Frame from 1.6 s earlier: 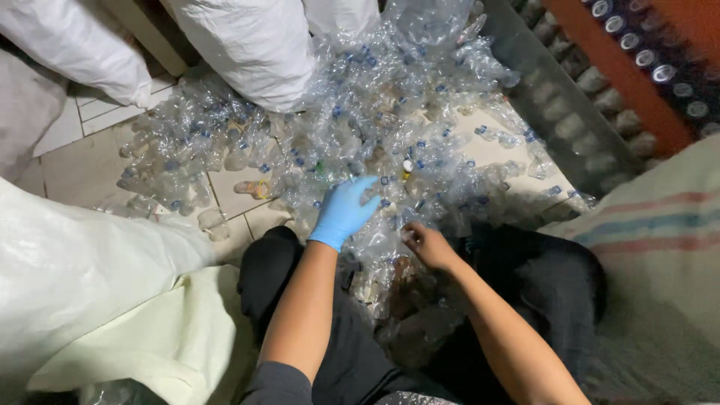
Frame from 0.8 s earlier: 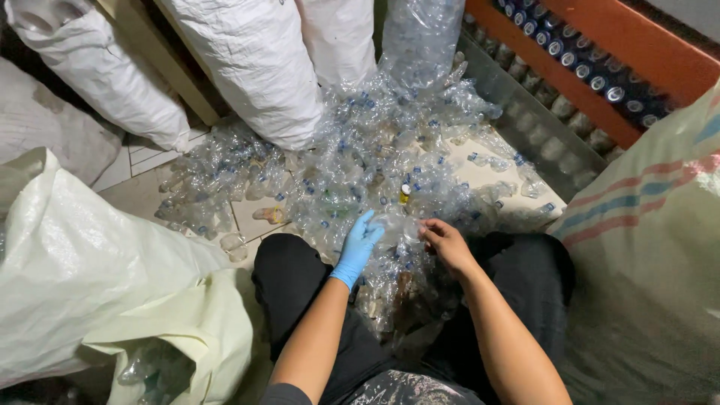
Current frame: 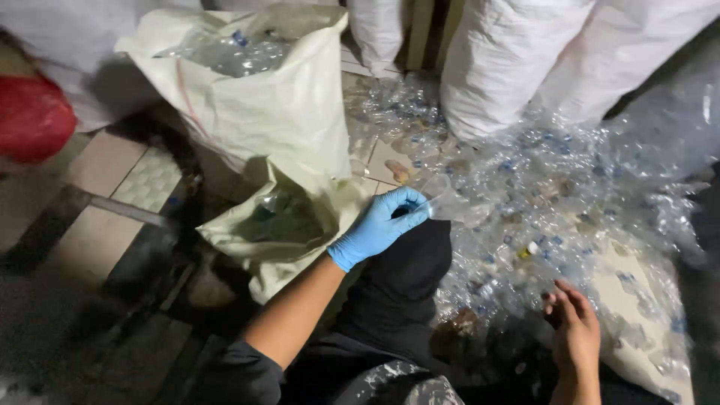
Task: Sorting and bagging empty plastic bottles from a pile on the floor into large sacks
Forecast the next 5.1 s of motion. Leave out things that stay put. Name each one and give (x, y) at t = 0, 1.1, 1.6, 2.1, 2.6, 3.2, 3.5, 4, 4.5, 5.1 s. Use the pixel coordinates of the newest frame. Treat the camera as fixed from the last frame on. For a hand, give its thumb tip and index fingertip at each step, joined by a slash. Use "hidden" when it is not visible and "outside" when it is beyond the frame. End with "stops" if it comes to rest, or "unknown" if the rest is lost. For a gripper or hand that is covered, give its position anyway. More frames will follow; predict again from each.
clear plastic container: (448, 202) (284, 203) hidden hidden hidden hidden hidden hidden hidden hidden
crumpled clear bottle with blue neck ring: hidden hidden hidden hidden hidden (494, 302) (495, 292) (535, 260) (550, 283) (559, 264)
left hand: (425, 216)/(426, 209) (288, 218)/(285, 214) (303, 198)/(290, 189) (447, 194)/(446, 181) (542, 215)/(538, 205) (540, 213)/(537, 202) (539, 218)/(535, 205) (523, 256)/(545, 230) (546, 284)/(555, 285) (551, 283)/(555, 276)
right hand: (563, 294)/(560, 283) (552, 283)/(547, 276) (548, 287)/(542, 277) (549, 290)/(549, 286) (517, 283)/(515, 284) (475, 310)/(483, 311) (484, 299)/(489, 302) (553, 256)/(550, 258) (566, 290)/(578, 256) (564, 252)/(569, 249)

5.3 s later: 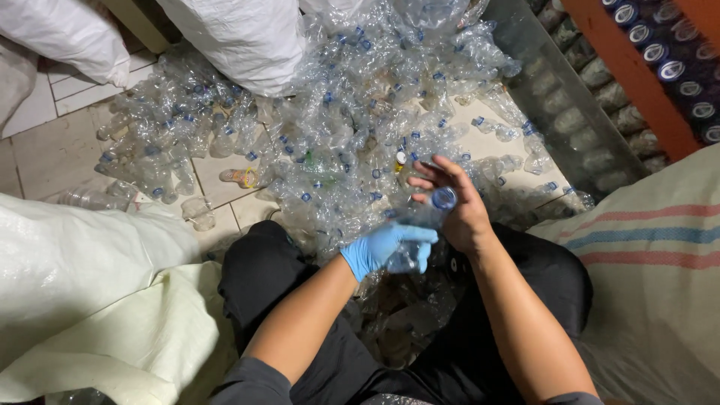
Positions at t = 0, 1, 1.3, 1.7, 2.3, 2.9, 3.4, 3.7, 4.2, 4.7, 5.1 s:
crumpled clear bottle with blue neck ring: (419, 231) (427, 248) (421, 260) (428, 231) (423, 233) (333, 252) (98, 379) (116, 348) (144, 354) (144, 354) hidden
small pale yellow-green woven sack: (135, 337) (135, 337) (135, 337) (135, 337) (135, 337) (135, 337) (135, 337) (135, 337) (135, 337) (185, 340) (185, 339)
left hand: (429, 235)/(432, 241) (442, 259)/(431, 275) (434, 262)/(434, 279) (436, 249)/(422, 251) (441, 240)/(429, 248) (337, 298)/(321, 285) outside (98, 403)/outside outside outside outside
right hand: (463, 213)/(430, 158) (466, 209)/(422, 204) (469, 201)/(435, 206) (438, 173)/(437, 188) (434, 196)/(431, 202) (437, 169)/(435, 176) (424, 171)/(422, 173) (421, 176)/(418, 179) (424, 175)/(422, 178) (379, 162)/(377, 160) (225, 248)/(218, 246)

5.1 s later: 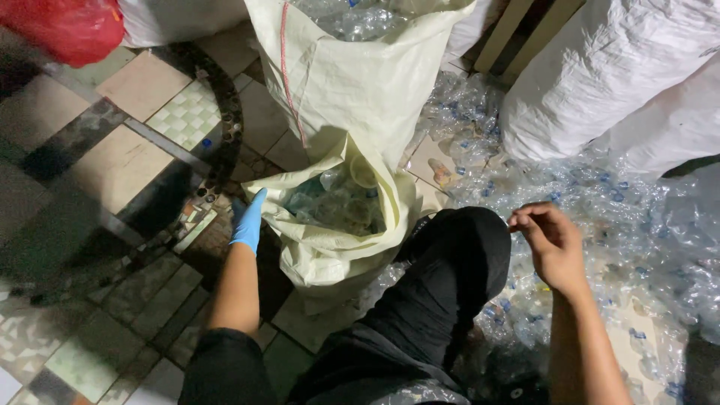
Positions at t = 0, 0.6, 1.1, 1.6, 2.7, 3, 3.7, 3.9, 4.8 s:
small pale yellow-green woven sack: (334, 223) (327, 225) (329, 226) (353, 186) (342, 169) (331, 192) (321, 178) stops
left hand: (263, 191)/(240, 198) (261, 187)/(236, 198) (268, 198)/(251, 203) (244, 126)/(229, 116) (174, 114)/(185, 99) (241, 139)/(218, 138) (415, 211)/(384, 155) (478, 240)/(469, 186) (599, 230)/(602, 210)
right hand: (524, 221)/(524, 216) (392, 216)/(407, 203) (383, 219)/(403, 181) (496, 160)/(488, 157) (505, 142)/(495, 120) (433, 160)/(436, 156) (657, 287)/(648, 280) (632, 323)/(627, 320) (468, 289)/(474, 282)

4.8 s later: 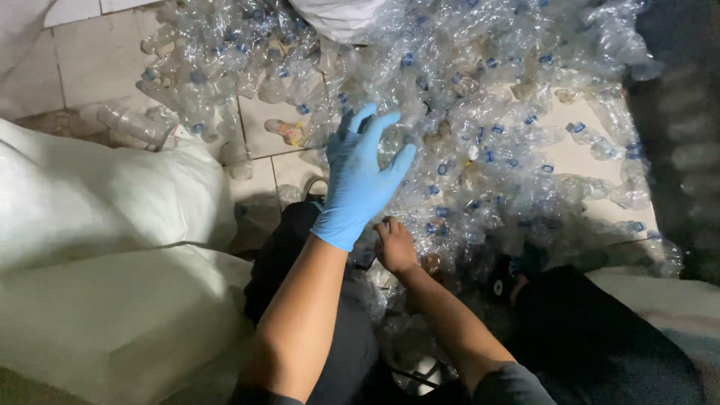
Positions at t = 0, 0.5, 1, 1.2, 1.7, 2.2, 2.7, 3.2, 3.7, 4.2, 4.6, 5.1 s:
clear bottle with blue neck ring: hidden hidden (431, 268) (443, 291) (475, 305) (466, 348) (507, 320) (472, 355) (471, 390) (489, 337) (478, 380) (473, 338)
left hand: (411, 146)/(396, 115) (396, 165)/(382, 136) (444, 229)/(417, 204) (450, 248)/(449, 231) (439, 336)/(444, 293) (455, 365)/(465, 345) (475, 374)/(467, 311) (449, 374)/(446, 361) outside (463, 364)/(455, 335) outside (478, 356)/(452, 365)
right hand: (378, 245)/(379, 231) (374, 228)/(377, 221) (433, 280)/(438, 273) (444, 339)/(460, 323) (513, 300)/(508, 270) (490, 333)/(494, 311) (544, 283)/(547, 287) (492, 385)/(492, 356) (510, 400)/(505, 371) (525, 329)/(527, 320) (508, 384)/(503, 353) (514, 324)/(489, 286)

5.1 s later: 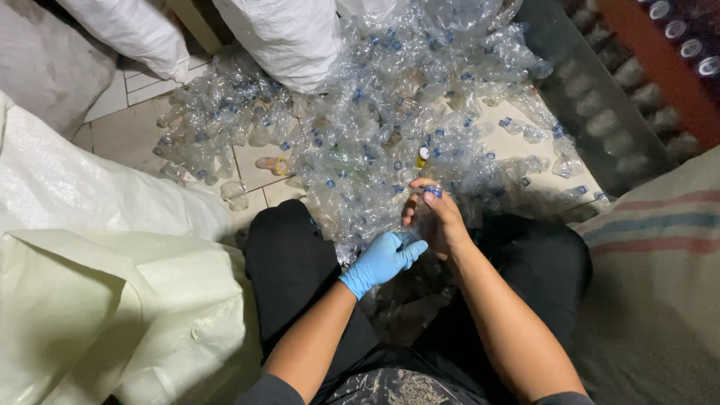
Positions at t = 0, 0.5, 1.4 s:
clear bottle with blue neck ring: (413, 225) (327, 218) (41, 332)
left hand: (423, 243)/(410, 262) (334, 246)/(312, 264) (32, 358)/outside
right hand: (427, 193)/(413, 182) (438, 174)/(424, 171) (443, 179)/(435, 176)

